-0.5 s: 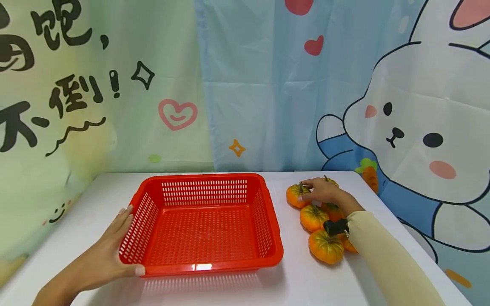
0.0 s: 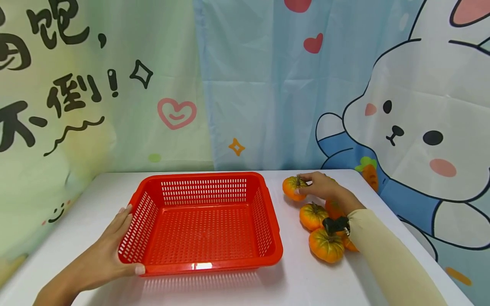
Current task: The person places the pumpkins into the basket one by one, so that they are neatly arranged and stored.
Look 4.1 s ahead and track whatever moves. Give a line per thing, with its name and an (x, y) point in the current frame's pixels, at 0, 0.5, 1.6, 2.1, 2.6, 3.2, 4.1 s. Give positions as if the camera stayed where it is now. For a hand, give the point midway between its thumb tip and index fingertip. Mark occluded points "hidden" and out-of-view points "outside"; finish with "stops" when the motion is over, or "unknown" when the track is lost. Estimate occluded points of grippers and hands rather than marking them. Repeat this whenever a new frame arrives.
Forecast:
small orange pumpkin: (294, 189) (287, 178) (242, 179) (218, 187) (195, 207) (166, 227) (155, 252)
right hand: (300, 182) (294, 172) (250, 174) (226, 182) (205, 201) (175, 222) (163, 247)

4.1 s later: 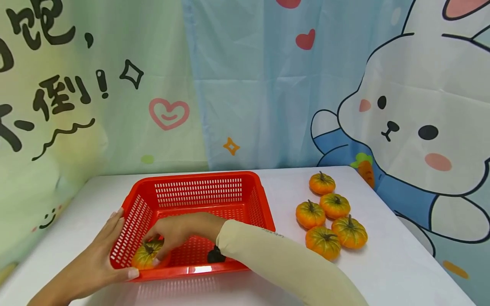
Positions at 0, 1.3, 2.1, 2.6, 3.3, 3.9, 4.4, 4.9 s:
right hand: (157, 250) (172, 236) (185, 220) (205, 211) (243, 199) (271, 199) (295, 195) (321, 183)

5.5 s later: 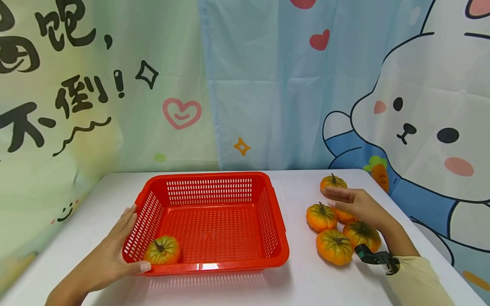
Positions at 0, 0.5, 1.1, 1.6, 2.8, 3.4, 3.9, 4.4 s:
small orange pumpkin: (321, 218) (321, 218) (317, 218) (315, 217) (314, 210) (310, 207) (305, 201) (296, 191)
right hand: (330, 195) (326, 202) (318, 201) (316, 208) (317, 199) (314, 195) (309, 190) (302, 180)

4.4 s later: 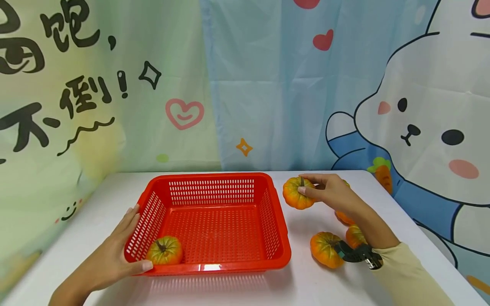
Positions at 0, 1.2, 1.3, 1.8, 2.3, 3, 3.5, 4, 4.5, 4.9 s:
small orange pumpkin: (299, 193) (246, 184) (240, 185) (215, 198) (200, 223) (197, 235) (195, 245) (198, 251) stops
right hand: (304, 181) (251, 175) (246, 175) (220, 190) (204, 213) (201, 225) (199, 235) (202, 240) (202, 235) (202, 225)

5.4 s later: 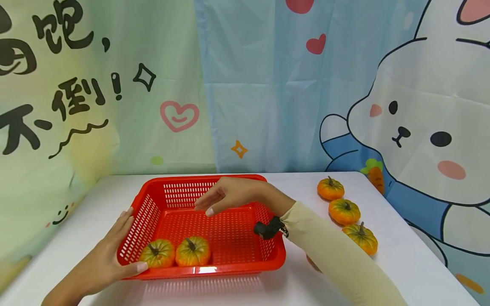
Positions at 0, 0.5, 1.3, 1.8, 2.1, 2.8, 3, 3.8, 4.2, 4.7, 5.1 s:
small orange pumpkin: (315, 261) (315, 261) (315, 261) (315, 261) (315, 261) (315, 261) (315, 261) (321, 252) (319, 249) (315, 240) (307, 232)
right hand: (208, 210) (233, 206) (265, 214) (287, 209) (301, 213) (321, 227) (320, 227) (320, 235) (319, 232) (317, 222) (309, 215)

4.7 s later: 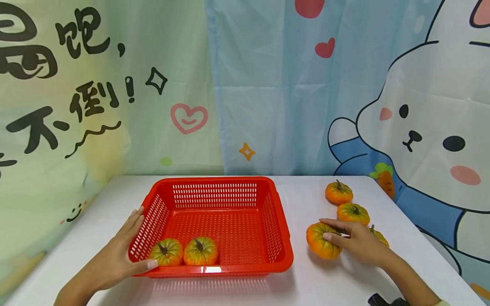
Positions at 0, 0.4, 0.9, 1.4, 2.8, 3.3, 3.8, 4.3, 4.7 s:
small orange pumpkin: (324, 241) (315, 232) (308, 218) (288, 211) (243, 225) (237, 235) (233, 246) (235, 252) (237, 252)
right hand: (325, 225) (317, 218) (312, 204) (292, 197) (243, 215) (238, 225) (233, 238) (235, 245) (233, 240)

